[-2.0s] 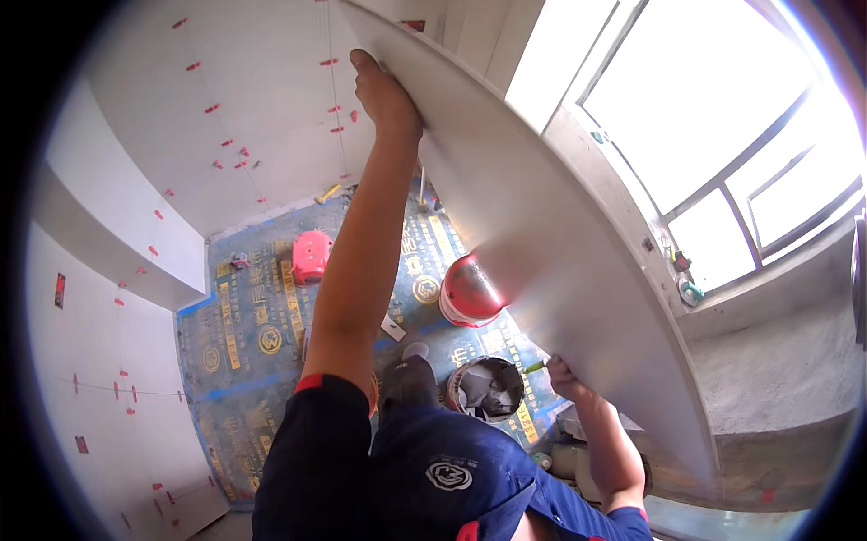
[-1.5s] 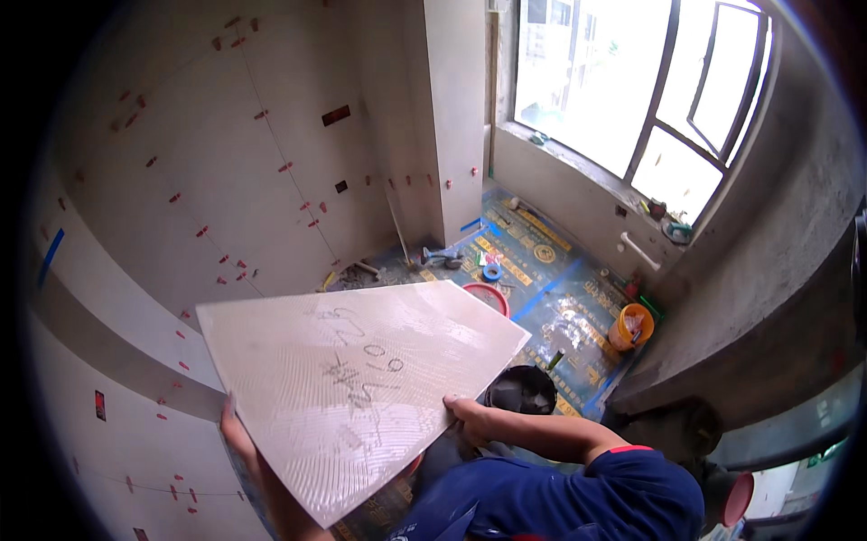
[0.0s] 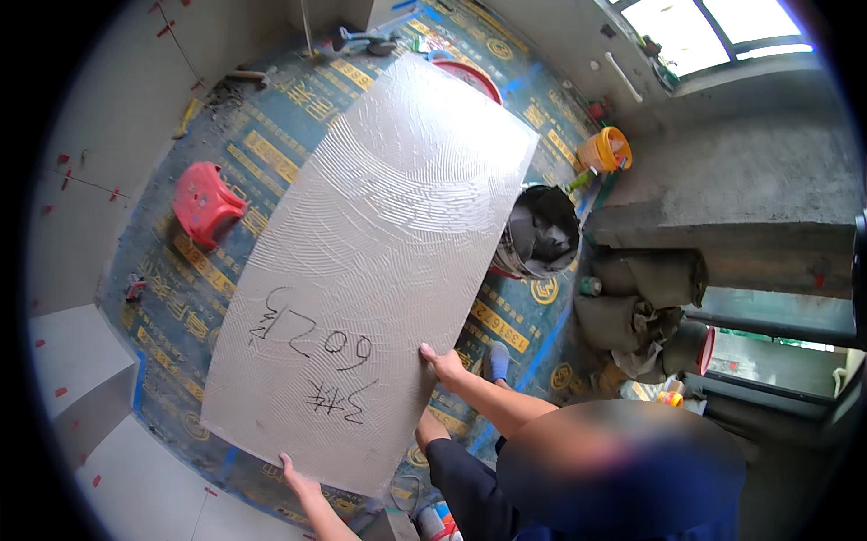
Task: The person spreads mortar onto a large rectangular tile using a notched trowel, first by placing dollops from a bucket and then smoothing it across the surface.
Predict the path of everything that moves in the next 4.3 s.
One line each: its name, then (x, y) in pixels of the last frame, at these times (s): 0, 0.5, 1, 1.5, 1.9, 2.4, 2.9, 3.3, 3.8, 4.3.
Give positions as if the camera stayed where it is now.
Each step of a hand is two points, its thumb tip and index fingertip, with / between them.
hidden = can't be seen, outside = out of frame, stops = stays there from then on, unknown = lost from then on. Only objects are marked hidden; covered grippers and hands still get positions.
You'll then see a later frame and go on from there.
large rectangular tile: (366, 268) (362, 268) (380, 250) (390, 246) stops
trowel with green handle: (566, 193) (566, 193) (566, 193) (553, 196) (566, 205) (566, 218) (540, 251) (537, 238) (564, 230) (446, 169)
left hand: (279, 453)/(289, 447) (282, 435)/(292, 433) (298, 430)/(304, 439) (355, 326)/(330, 351) (362, 327)/(337, 352) (367, 318)/(341, 345) (360, 327)/(335, 354) (356, 328)/(331, 354) (362, 324)/(338, 349) (373, 317)/(349, 339)
right hand: (419, 344)/(430, 352) (418, 328)/(432, 337) (528, 326)/(536, 322) (571, 188)/(566, 178) (586, 218)/(590, 199) (579, 229)/(589, 222) (540, 263)/(547, 269) (535, 251)/(542, 258) (565, 255)/(569, 261) (477, 199)/(495, 192)

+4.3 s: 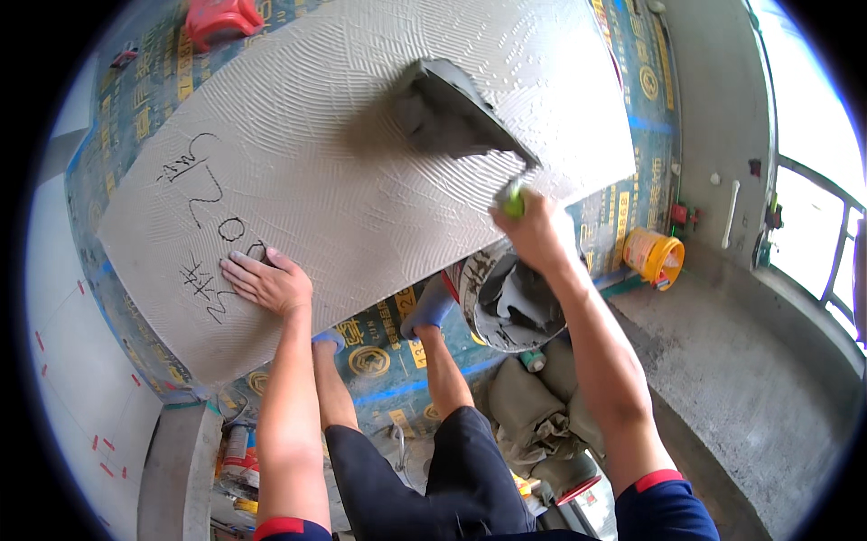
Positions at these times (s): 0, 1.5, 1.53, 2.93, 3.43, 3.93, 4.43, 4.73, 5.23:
trowel with green handle: (488, 142) (586, 289) (589, 286) (561, 296) (518, 296) (536, 298) (548, 332) (366, 198) (567, 313)
left hand: (272, 247)/(231, 253) (271, 245)/(225, 253) (272, 244)/(226, 253) (268, 246)/(223, 256) (253, 246)/(211, 254) (243, 239)/(205, 248) (269, 255)/(223, 252) (280, 313)/(220, 299) (284, 321)/(218, 298)
right hand: (492, 209)/(521, 218) (611, 340)/(616, 330) (612, 338)/(616, 327) (561, 318)/(567, 318) (512, 300)/(508, 306) (512, 322)/(515, 327) (528, 387)/(532, 380) (388, 273)/(412, 272) (561, 348)/(581, 351)

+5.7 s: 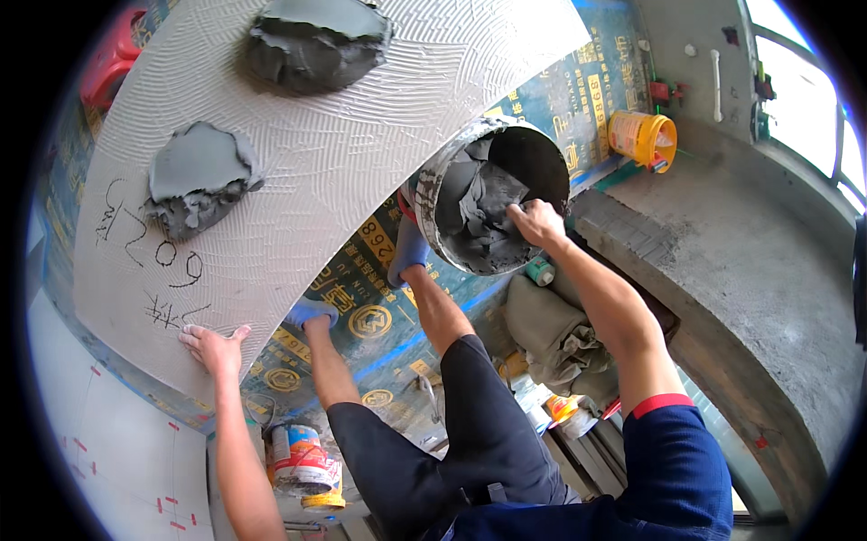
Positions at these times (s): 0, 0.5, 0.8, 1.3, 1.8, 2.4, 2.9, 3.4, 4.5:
trowel with green handle: (501, 196) (484, 201) (497, 203) (513, 211) (298, 289) (545, 211) (509, 184) (483, 204) outside
left hand: (244, 330)/(184, 327) (240, 335)/(182, 331) (237, 334)/(180, 330) (241, 330)/(182, 327) (264, 310)/(202, 333) (261, 311)/(206, 332) (243, 331)/(195, 343) (240, 331)/(192, 342) (264, 310)/(211, 325)
right hand: (508, 211)/(526, 220) (493, 210)/(494, 232) (507, 212)/(513, 223) (536, 235)/(543, 247) (319, 321)/(335, 292) (557, 265)/(574, 255) (514, 191)/(530, 202) (490, 204)/(486, 221) (500, 23)/(523, 49)

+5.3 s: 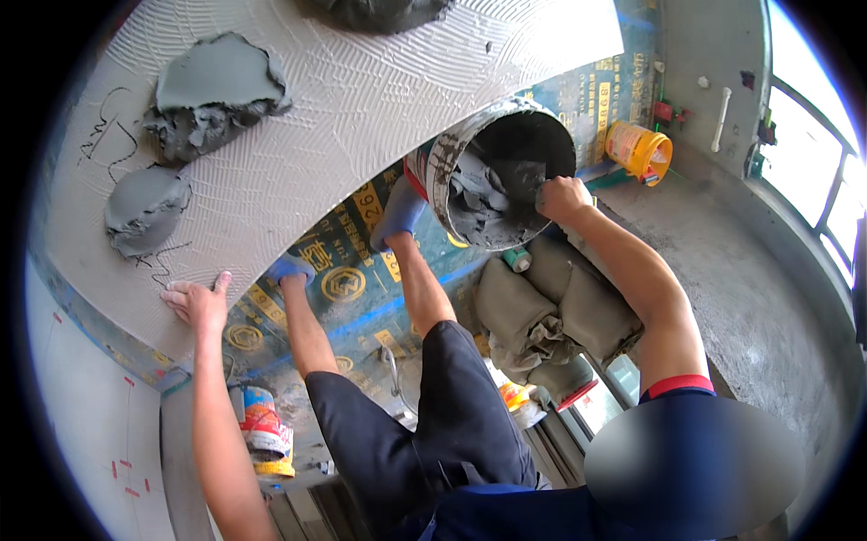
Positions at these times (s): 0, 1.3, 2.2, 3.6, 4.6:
trowel with green handle: (526, 183) (498, 174) (474, 117) (488, 185) (530, 198)
left hand: (224, 276)/(166, 287) (210, 285)/(159, 293) (242, 260)/(178, 278) (216, 281)/(163, 289) (217, 279)/(163, 287)
right hand: (543, 204)/(551, 199) (499, 201)/(507, 200) (496, 161)/(529, 128) (487, 199)/(492, 212) (534, 237)/(538, 232)

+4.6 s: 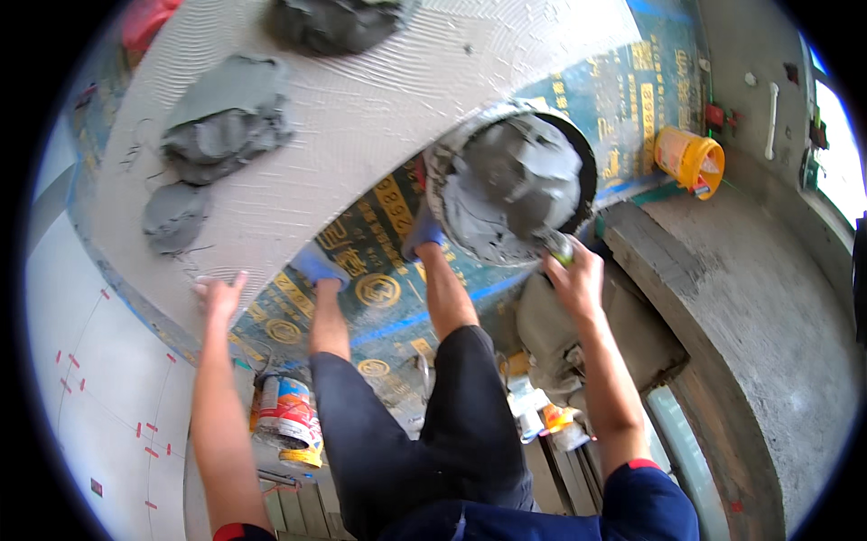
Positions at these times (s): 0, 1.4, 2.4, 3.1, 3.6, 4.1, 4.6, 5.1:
trowel with green handle: (539, 210) (265, 127) (265, 127) (265, 127) (265, 127) (265, 127) (231, 190) (279, 93)
white mortar bucket with red handle: (509, 183) (509, 183) (562, 213) (556, 255) (570, 282) (556, 265) stops
left hand: (251, 274)/(203, 276) (256, 266)/(203, 271) (229, 254)/(206, 261) (234, 258)/(211, 263) (254, 259)/(229, 263) (262, 261)/(224, 271) (216, 294)/(202, 289) (200, 285)/(191, 291)
right hand: (550, 253)/(558, 248) (415, 192)/(444, 173) (520, 278)/(503, 290) (555, 338)/(545, 363) (575, 351)/(565, 358) (289, 202)/(345, 179) (257, 294)/(298, 277) (292, 97)/(319, 153)

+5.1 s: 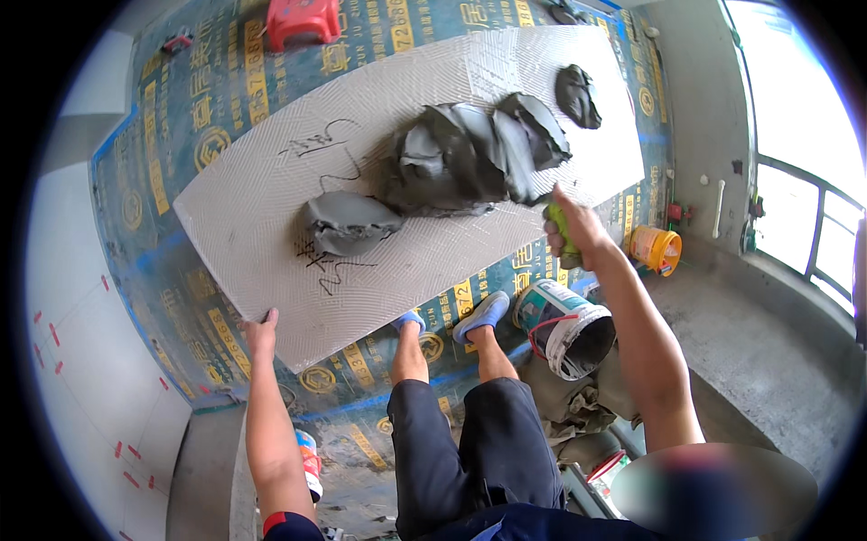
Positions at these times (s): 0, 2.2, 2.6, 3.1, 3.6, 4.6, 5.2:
trowel with green handle: (526, 183) (602, 127) (552, 194) (536, 217) (581, 196) (619, 233) (502, 249)
left hand: (271, 309)/(246, 314) (410, 438)/(403, 441) (468, 357)/(443, 379) (501, 353)/(465, 360) (475, 356)/(438, 353) (466, 368)/(433, 362) (470, 374)/(438, 369)
right hand: (545, 192)/(539, 225) (602, 135)/(609, 162) (566, 226)/(571, 214) (541, 240)/(531, 268) (583, 232)/(595, 229) (595, 263)/(598, 266) (504, 262)/(507, 251)

